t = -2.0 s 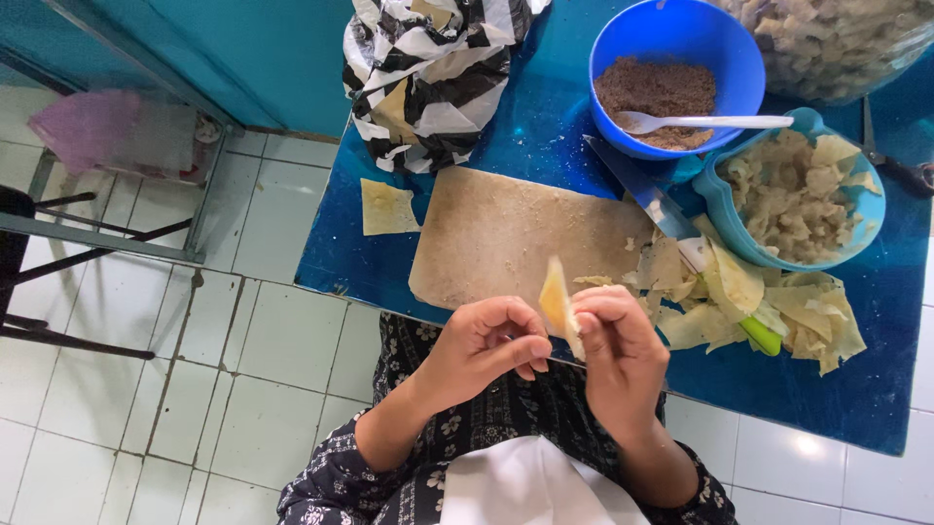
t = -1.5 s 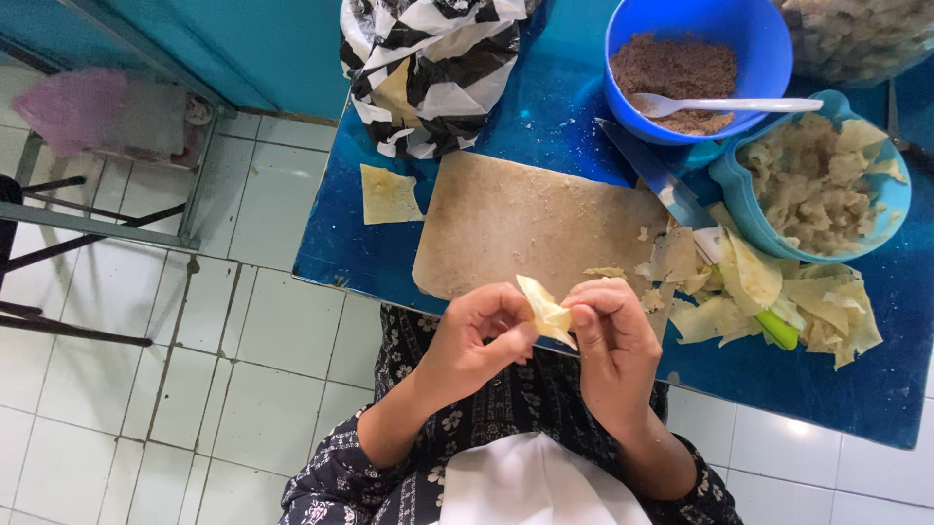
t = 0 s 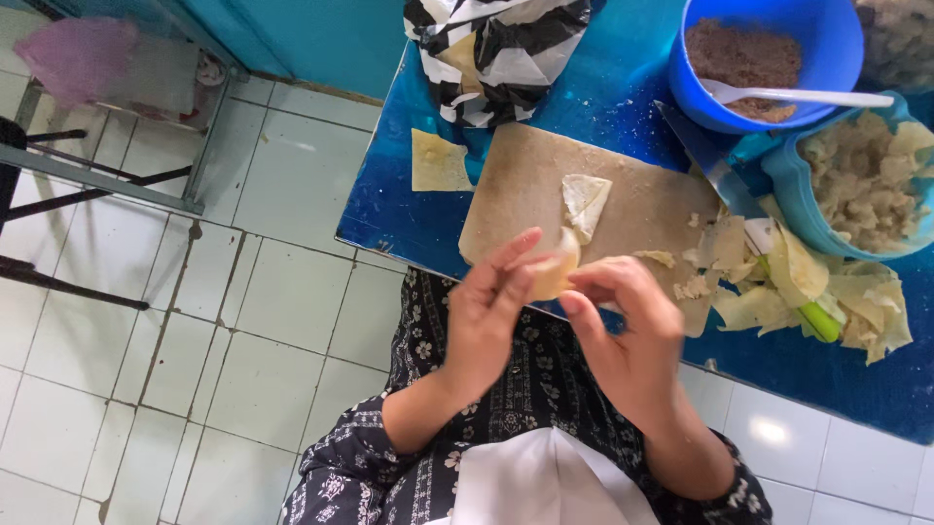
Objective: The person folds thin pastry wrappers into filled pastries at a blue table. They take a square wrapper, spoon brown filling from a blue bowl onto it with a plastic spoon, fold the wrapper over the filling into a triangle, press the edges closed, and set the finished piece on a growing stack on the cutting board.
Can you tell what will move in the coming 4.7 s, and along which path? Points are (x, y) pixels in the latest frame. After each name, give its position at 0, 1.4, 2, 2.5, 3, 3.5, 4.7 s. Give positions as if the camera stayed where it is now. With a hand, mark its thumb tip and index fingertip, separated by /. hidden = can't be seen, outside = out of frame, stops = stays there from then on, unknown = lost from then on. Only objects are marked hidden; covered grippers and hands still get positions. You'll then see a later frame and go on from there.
thin pale pastry wrapper: (552, 270) (572, 283) (579, 333) (569, 299) (554, 302) (547, 291) (566, 288)
left hand: (527, 272)/(534, 231) (535, 286)/(529, 277) (565, 320)/(565, 309) (562, 325)/(564, 317) (558, 331)/(555, 323) (543, 313)/(526, 303) (552, 291)/(555, 270)
right hand: (573, 286)/(584, 271) (607, 310)/(608, 299) (589, 333)/(589, 316) (581, 330)/(592, 316) (581, 323)/(592, 312) (565, 338)/(576, 303) (578, 294)/(589, 253)

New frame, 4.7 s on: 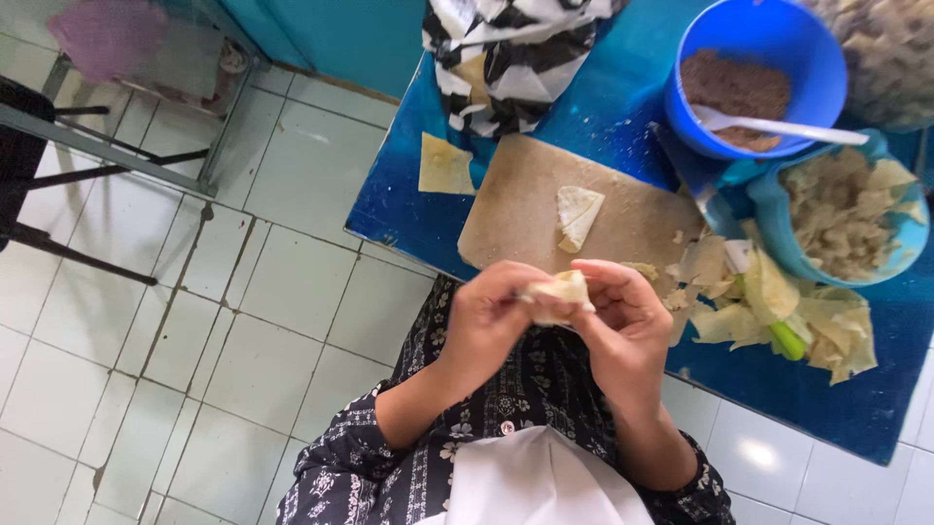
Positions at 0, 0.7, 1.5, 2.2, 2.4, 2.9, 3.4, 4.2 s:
thin pale pastry wrapper: (558, 296) (486, 194) (476, 198) (605, 207) (593, 244) (592, 249) stops
thin pale pastry wrapper: (578, 214) (578, 214) (516, 206) (502, 211) stops
thin pale pastry wrapper: hidden (659, 219) (518, 163) (527, 175) stops
left hand: (545, 297)/(548, 278) (468, 190)/(485, 186) (476, 193)/(487, 178) (569, 222)/(577, 201) (553, 243)/(573, 236) (570, 306)/(588, 262) (565, 339)/(589, 270) (561, 340)/(559, 277)
right hand: (569, 302)/(582, 265) (672, 221)/(662, 207) (536, 200)/(540, 165) (644, 227)/(643, 196) (647, 285)/(617, 258) (593, 235)/(597, 222) (656, 220)/(654, 208) (795, 334)/(826, 312)

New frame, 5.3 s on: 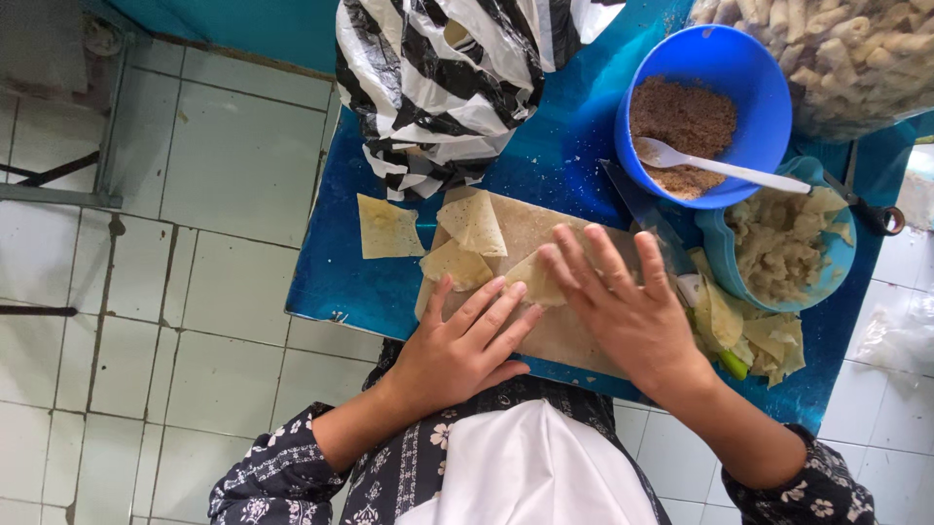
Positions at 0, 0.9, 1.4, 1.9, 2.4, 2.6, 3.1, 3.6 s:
white plastic spoon: (718, 166) (718, 166) (704, 141) (747, 162) (633, 283) (610, 302) (598, 309) (622, 286)
left hand: (526, 365)/(534, 310) (505, 289)/(496, 278) (510, 291)/(509, 268) (512, 293)/(511, 268) (513, 291)/(511, 262) (514, 291)/(510, 259) (520, 290)/(519, 253) (534, 281)/(534, 246)
right hand: (581, 292)/(549, 245) (768, 215)/(797, 187) (743, 134)/(730, 131) (805, 165)/(791, 164) (701, 293)/(690, 286) (664, 319)/(660, 309) (646, 342)/(649, 337) (683, 294)/(670, 288)

